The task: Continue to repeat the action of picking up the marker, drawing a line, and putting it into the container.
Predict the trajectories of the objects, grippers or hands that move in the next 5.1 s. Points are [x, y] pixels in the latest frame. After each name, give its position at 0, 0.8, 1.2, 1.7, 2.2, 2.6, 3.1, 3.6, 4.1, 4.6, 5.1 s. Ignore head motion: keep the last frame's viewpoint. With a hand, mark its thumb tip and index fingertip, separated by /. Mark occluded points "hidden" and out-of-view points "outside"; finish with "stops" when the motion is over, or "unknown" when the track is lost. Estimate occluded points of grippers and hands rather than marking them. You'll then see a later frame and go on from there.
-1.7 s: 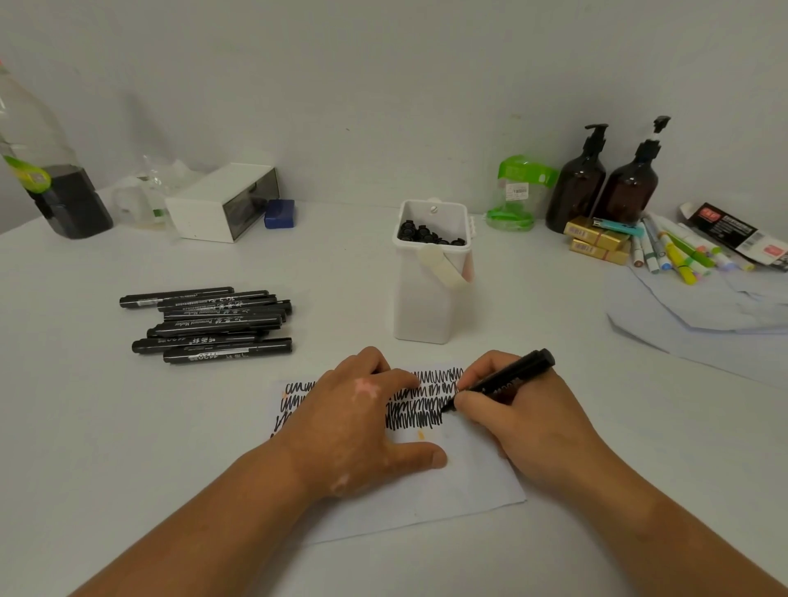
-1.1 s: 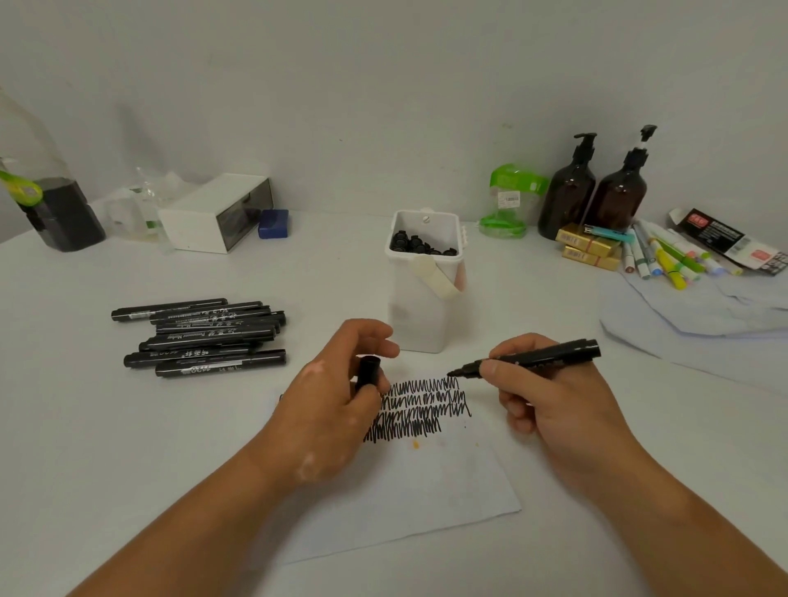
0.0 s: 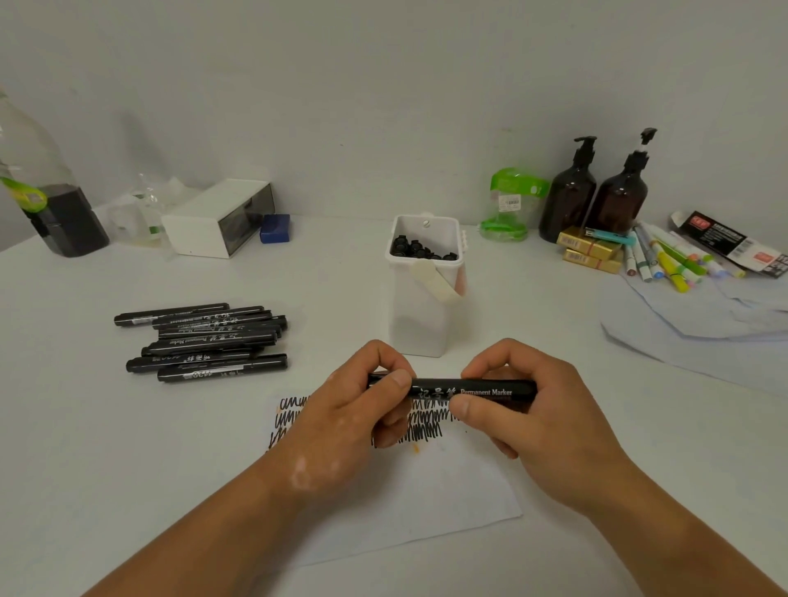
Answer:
black permanent marker: [456, 389] [446, 379] [420, 378] [429, 394] [523, 161] [433, 218] [426, 247] hidden hidden hidden hidden
black permanent marker: [223, 368] [223, 368] [223, 368] [223, 368] [223, 368] [223, 368] [223, 368] [223, 368] [223, 368] [248, 373] [287, 367]
left hand: [406, 377]/[403, 389] [407, 390]/[402, 375] [418, 378]/[439, 367] [424, 400]/[430, 395] [371, 353]/[375, 354] [367, 345]/[370, 350] [365, 344]/[367, 352] [364, 344]/[366, 348] [364, 363]/[368, 372] [244, 369]/[260, 345] [295, 335]/[303, 323]
right hand: [447, 402]/[465, 388] [467, 390]/[465, 385] [433, 413]/[433, 415] [457, 395]/[445, 374] [552, 134]/[560, 119] [433, 198]/[424, 195] [435, 227]/[439, 249] [501, 246]/[484, 246] [468, 395]/[461, 393] [456, 397]/[453, 396] [455, 399]/[453, 392]

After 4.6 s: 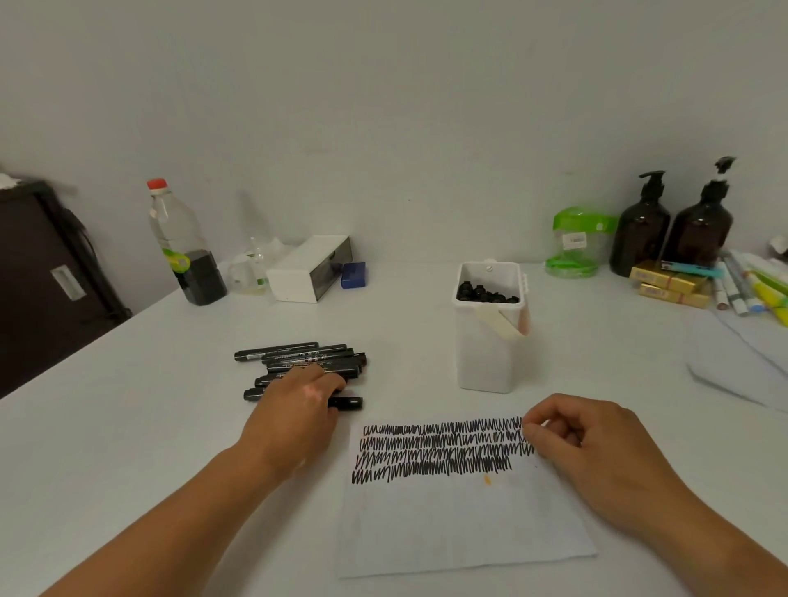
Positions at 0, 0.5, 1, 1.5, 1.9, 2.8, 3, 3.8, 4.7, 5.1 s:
black permanent marker: [335, 402] [370, 398] [497, 407] [519, 421] [532, 424] [566, 423] [560, 428] [562, 429] [590, 409] [574, 399]
left hand: [333, 399]/[346, 379] [377, 370]/[384, 360] [462, 410]/[467, 390] [492, 435]/[501, 426] [510, 439]/[496, 443] [511, 508]/[493, 421] [510, 506]/[491, 418] [510, 505]/[491, 419] [505, 480]/[488, 398] [467, 423]/[458, 383]
right hand: [524, 432]/[520, 430] [522, 433]/[519, 426] [515, 422]/[512, 405] [499, 423]/[506, 419] [502, 424]/[506, 437] [524, 437]/[523, 437] [519, 443]/[519, 437] [521, 442]/[525, 441] [546, 420]/[553, 426] [559, 399]/[543, 398]

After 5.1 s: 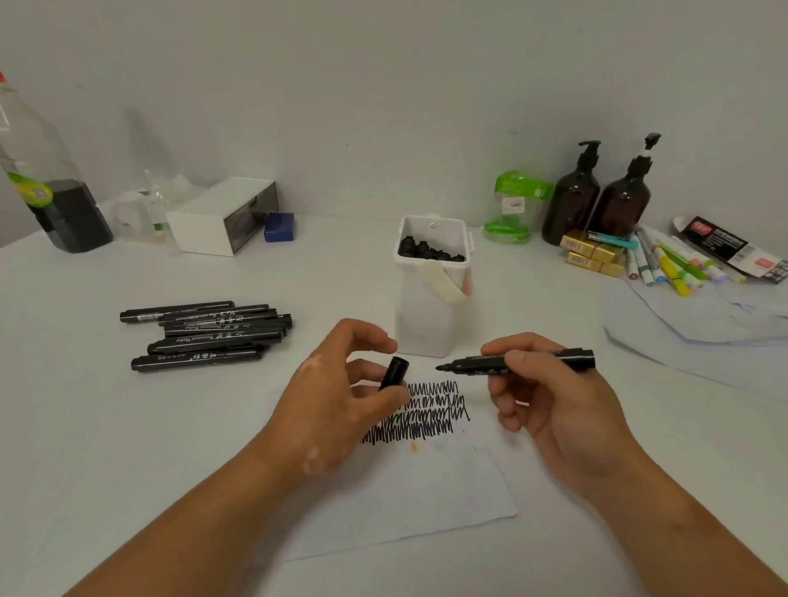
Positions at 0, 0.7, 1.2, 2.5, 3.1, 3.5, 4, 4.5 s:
black permanent marker: [517, 363] [459, 376] [454, 378] [431, 377] [493, 156] [451, 225] [443, 249] hidden
left hand: [405, 390]/[397, 348] [410, 370]/[415, 373] [405, 358]/[394, 382] [416, 390]/[425, 376] [367, 343]/[369, 352] stops
right hand: [503, 363]/[486, 363] [469, 390]/[459, 371] [456, 387]/[459, 377] [465, 377]/[458, 360] [507, 119]/[517, 109] [443, 207]/[440, 200] [448, 230]/[431, 244] [484, 211]/[476, 213]

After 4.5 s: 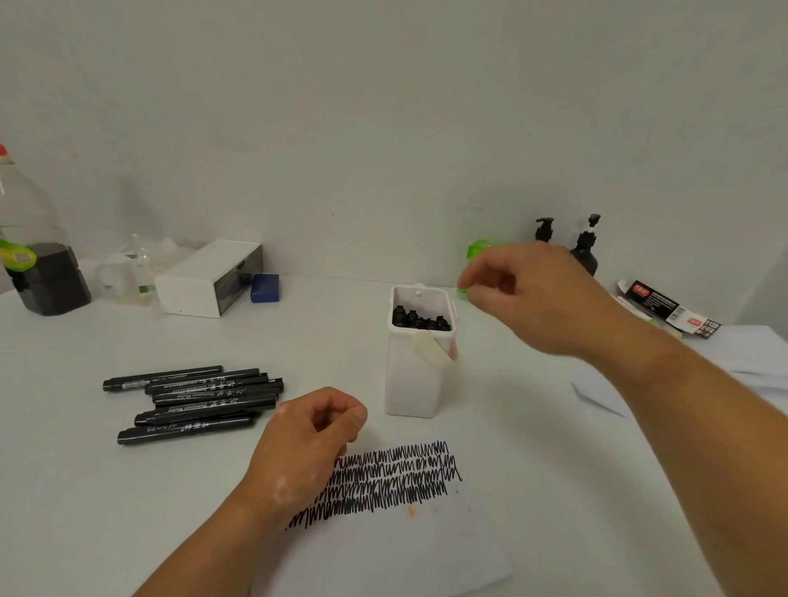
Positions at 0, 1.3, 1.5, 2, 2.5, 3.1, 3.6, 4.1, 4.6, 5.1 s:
black permanent marker: [206, 411] [242, 416] [241, 416] [280, 404] [423, 429] [462, 447] [470, 452] [470, 453] [526, 427] [490, 452]
left hand: [362, 407]/[365, 415] [240, 426]/[246, 409] [233, 431]/[240, 415] [296, 406]/[301, 396] [395, 406]/[407, 384] [449, 461]/[447, 457] [456, 466]/[451, 479] [462, 468]/[450, 476] [466, 515]/[434, 433] [441, 536]/[417, 447]
right hand: [469, 290]/[463, 293] [449, 469]/[447, 462] [448, 470]/[447, 462] [448, 467]/[447, 459] [446, 475]/[442, 441] [441, 464]/[436, 450] [450, 460]/[448, 461] [449, 459]/[450, 464] [512, 428]/[505, 428] [460, 467]/[453, 457]

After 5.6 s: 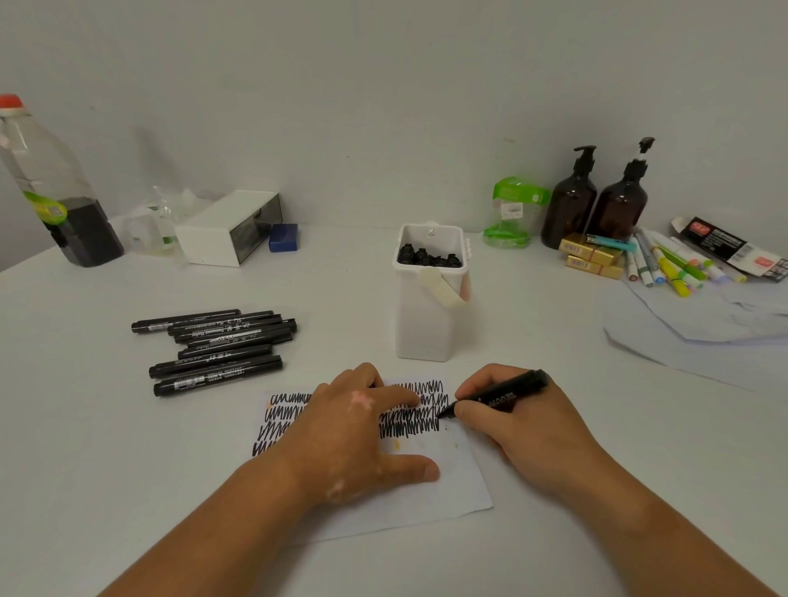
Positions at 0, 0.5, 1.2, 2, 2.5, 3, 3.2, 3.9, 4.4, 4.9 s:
black permanent marker: [494, 394] [501, 392] [539, 363] [481, 370] [450, 380] [456, 377] [459, 376] [440, 366] [408, 359] [480, 209]
left hand: [442, 472]/[423, 390] [442, 472]/[425, 390] [408, 397]/[415, 349] [418, 395]/[427, 367] [408, 367]/[409, 381] [418, 366]/[409, 385] [414, 367]/[409, 386] [416, 374]/[412, 351] [412, 365]/[421, 358] [391, 357]/[393, 345]
right hand: [459, 406]/[459, 399] [464, 405]/[467, 400] [493, 365]/[507, 377] [487, 369]/[479, 366] [456, 391]/[457, 379] [462, 385]/[466, 378] [463, 384]/[469, 379] [466, 381]/[458, 373] [445, 384]/[444, 359] [526, 164]/[515, 152]

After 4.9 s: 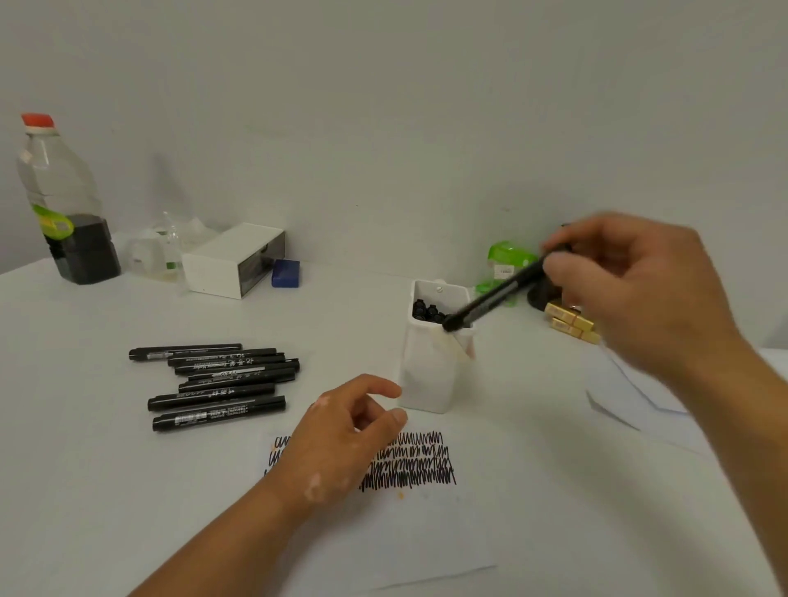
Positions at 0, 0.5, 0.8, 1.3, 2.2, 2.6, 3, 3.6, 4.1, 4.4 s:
black permanent marker: [507, 288] [457, 290] [449, 289] [455, 313] hidden hidden hidden hidden hidden hidden
black permanent marker: [219, 412] [219, 412] [219, 412] [219, 412] [219, 412] [219, 412] [230, 417] [420, 413] [422, 438] [446, 440]
left hand: [404, 408]/[406, 396] [390, 404]/[392, 396] [390, 403]/[393, 396] [391, 407]/[395, 403] [382, 410]/[385, 408] [237, 407]/[243, 391] [224, 419]/[235, 405] [417, 431]/[420, 403] [402, 452]/[416, 426] [439, 451]/[431, 465]
right hand: [552, 259]/[539, 245] [456, 262]/[454, 264] [446, 261]/[446, 263] [460, 295]/[476, 306] [441, 453]/[445, 464] [442, 466]/[447, 460] [444, 481]/[455, 458] [449, 470]/[450, 437] [444, 448]/[454, 427] [434, 454]/[421, 433]

